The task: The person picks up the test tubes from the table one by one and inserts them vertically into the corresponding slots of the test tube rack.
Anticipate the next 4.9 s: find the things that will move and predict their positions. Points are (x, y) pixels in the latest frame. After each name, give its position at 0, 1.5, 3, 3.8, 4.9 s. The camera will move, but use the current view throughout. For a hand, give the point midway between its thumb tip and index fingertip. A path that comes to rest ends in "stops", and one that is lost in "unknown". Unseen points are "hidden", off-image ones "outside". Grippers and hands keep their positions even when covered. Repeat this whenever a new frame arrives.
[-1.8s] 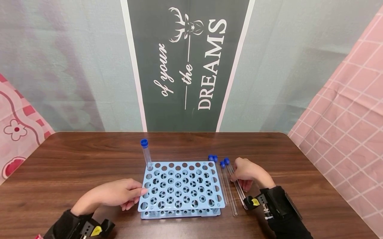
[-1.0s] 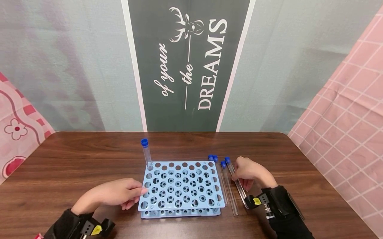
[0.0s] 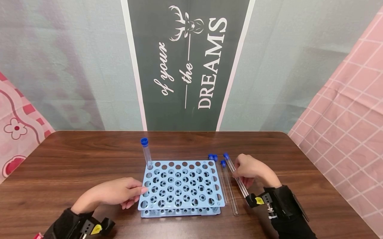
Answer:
clear test tube with blue cap: (238, 179) (236, 173) (234, 169) stops
right hand: (240, 177) (239, 172) (239, 169) stops

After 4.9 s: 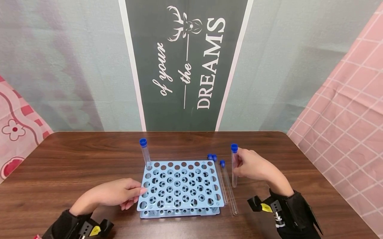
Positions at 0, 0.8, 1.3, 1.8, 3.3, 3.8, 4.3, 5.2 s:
clear test tube with blue cap: (235, 167) (234, 165) (234, 163) (233, 162) (229, 161) (227, 158) (222, 158) (208, 157)
right hand: (241, 169) (239, 168) (240, 165) (238, 166) (232, 165) (230, 163) (225, 163) (211, 160)

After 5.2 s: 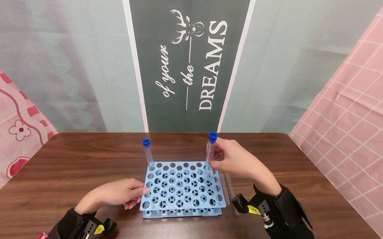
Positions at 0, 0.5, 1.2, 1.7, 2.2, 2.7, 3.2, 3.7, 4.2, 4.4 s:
clear test tube with blue cap: (209, 157) (201, 158) (188, 155) (181, 154) (173, 152) (166, 151) (163, 148) (159, 147) stops
right hand: (213, 160) (205, 161) (191, 158) (184, 155) (177, 154) (169, 154) (164, 150) (161, 150) stops

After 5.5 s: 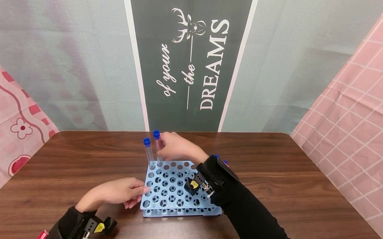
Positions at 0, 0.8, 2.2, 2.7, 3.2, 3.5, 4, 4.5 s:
right hand: (162, 154) (161, 158) (162, 158) (163, 157) (168, 158) (171, 159) (176, 160) (182, 164)

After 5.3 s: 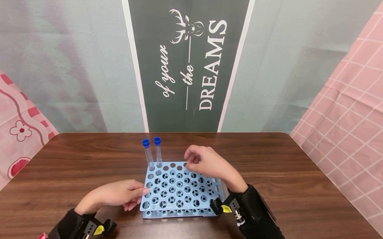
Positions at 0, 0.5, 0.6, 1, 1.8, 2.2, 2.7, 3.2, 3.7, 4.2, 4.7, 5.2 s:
right hand: (190, 165) (199, 164) (203, 163) (213, 161) (227, 164) (231, 169) (232, 173) (232, 176) (232, 178) (232, 179) stops

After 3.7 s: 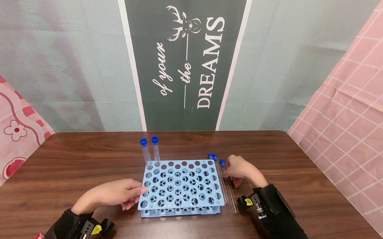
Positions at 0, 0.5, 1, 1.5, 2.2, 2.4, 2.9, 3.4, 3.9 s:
clear test tube with blue cap: (230, 187) (231, 187) (231, 187) (231, 187) (231, 187) (231, 187) (232, 185) (231, 181) (231, 179)

